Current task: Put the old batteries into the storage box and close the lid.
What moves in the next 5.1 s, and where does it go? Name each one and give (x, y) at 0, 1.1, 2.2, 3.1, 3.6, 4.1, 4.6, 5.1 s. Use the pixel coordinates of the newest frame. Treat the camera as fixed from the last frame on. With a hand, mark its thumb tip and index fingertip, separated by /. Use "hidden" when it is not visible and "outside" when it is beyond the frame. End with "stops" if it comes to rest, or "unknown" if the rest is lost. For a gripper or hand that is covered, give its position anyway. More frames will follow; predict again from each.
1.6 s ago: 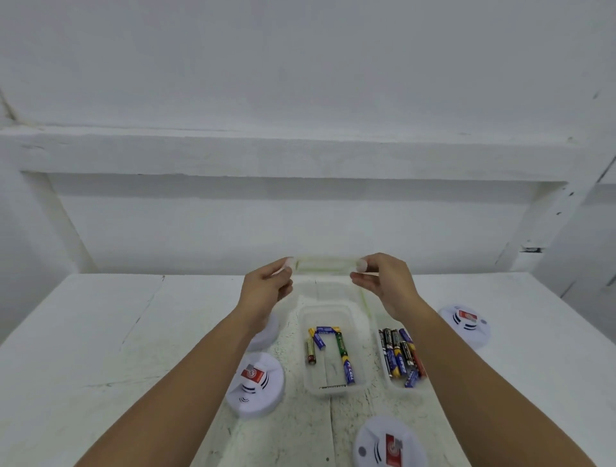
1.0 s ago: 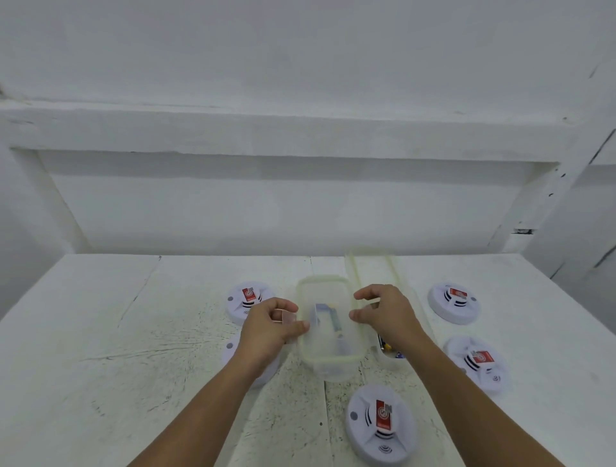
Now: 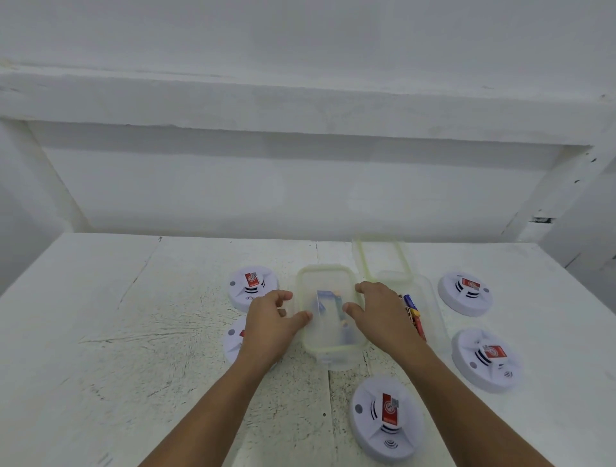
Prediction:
translucent green-rimmed lid: (329, 309) (334, 309) (336, 307) (347, 307) stops
translucent green-rimmed lid: (382, 260) (382, 260) (382, 260) (399, 251) (405, 248) (410, 230) (457, 238) (463, 312)
clear box with a few batteries: (331, 326) (331, 326) (337, 317) (344, 316) stops
left hand: (309, 309)/(293, 291) (322, 314)/(321, 286) (341, 358)/(328, 320) (347, 273)/(338, 273) (368, 260)/(360, 263) (366, 240)/(360, 234) (378, 245)/(385, 240) (408, 309)/(396, 289)
right hand: (348, 299)/(358, 291) (346, 303)/(352, 272) (345, 282)/(336, 272) (352, 266)/(354, 259) (408, 263)/(408, 258) (413, 250)/(414, 242) (457, 252)/(460, 249) (448, 301)/(447, 293)

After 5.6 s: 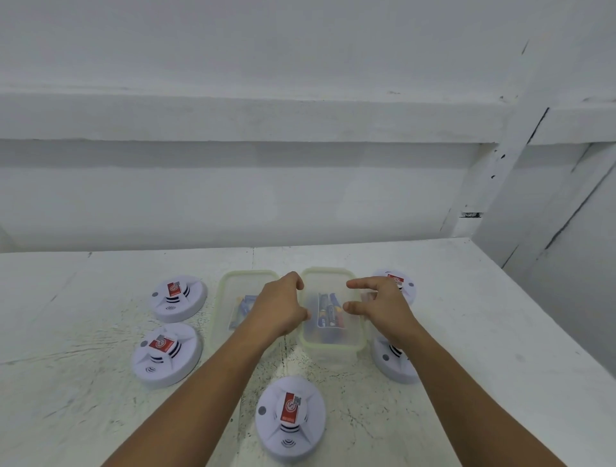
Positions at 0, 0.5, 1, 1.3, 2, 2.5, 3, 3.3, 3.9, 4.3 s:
left hand: (309, 308)/(302, 283) (311, 306)/(312, 275) (309, 303)/(313, 282) (318, 306)/(313, 282) (332, 308)/(317, 284) (331, 308)/(315, 278) (343, 344)/(330, 309) (340, 343)/(330, 308) (344, 343)/(329, 304) (344, 347)/(333, 301)
right hand: (342, 305)/(346, 284) (351, 299)/(353, 275) (349, 295)/(352, 273) (349, 295)/(360, 271) (344, 300)/(359, 282) (349, 301)/(359, 280) (348, 286)/(350, 266) (341, 282)/(338, 264) (344, 285)/(337, 275) (341, 280)/(339, 264)

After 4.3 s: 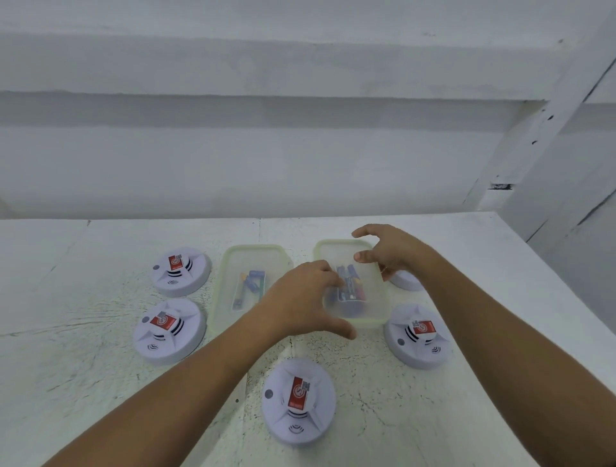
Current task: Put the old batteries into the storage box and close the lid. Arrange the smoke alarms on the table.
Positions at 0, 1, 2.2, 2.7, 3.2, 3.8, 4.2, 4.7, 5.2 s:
translucent green-rimmed lid: (252, 287) (262, 248) (262, 221) stops
translucent green-rimmed lid: (350, 282) (330, 235) (324, 217) stops
clear box with a few batteries: (253, 296) (263, 259) (263, 234) stops
clear box with many batteries: (350, 293) (331, 247) (325, 230) stops
white round smoke alarm: (180, 270) (180, 270) (180, 270) (180, 270) (180, 270) (180, 270) (180, 270) (183, 270) (188, 324)
white round smoke alarm: (168, 329) (168, 329) (168, 329) (200, 321) (254, 287) stops
white round smoke alarm: (298, 400) (298, 400) (298, 400) (298, 400) (298, 400) (296, 401) (297, 334) stops
white round smoke alarm: (419, 335) (419, 335) (419, 335) (387, 320) (333, 282) (338, 284) stops
white round smoke alarm: (407, 275) (407, 275) (407, 275) (407, 275) (407, 275) (407, 275) (407, 275) (407, 265) (408, 300)
left hand: (357, 332)/(346, 281) (286, 274)/(267, 232) (229, 291)/(213, 259) (220, 344)/(201, 297) (266, 311)/(249, 265) (231, 351)/(215, 304) (214, 315)/(171, 267) (203, 279)/(170, 251) (215, 338)/(180, 305)
right hand: (355, 258)/(353, 239) (309, 253)/(317, 227) (357, 264)/(363, 254) (363, 333)/(375, 296) (312, 297)/(324, 262) (264, 437)/(279, 373) (276, 357)/(289, 309) (390, 275)/(409, 246) (389, 315)/(405, 289)

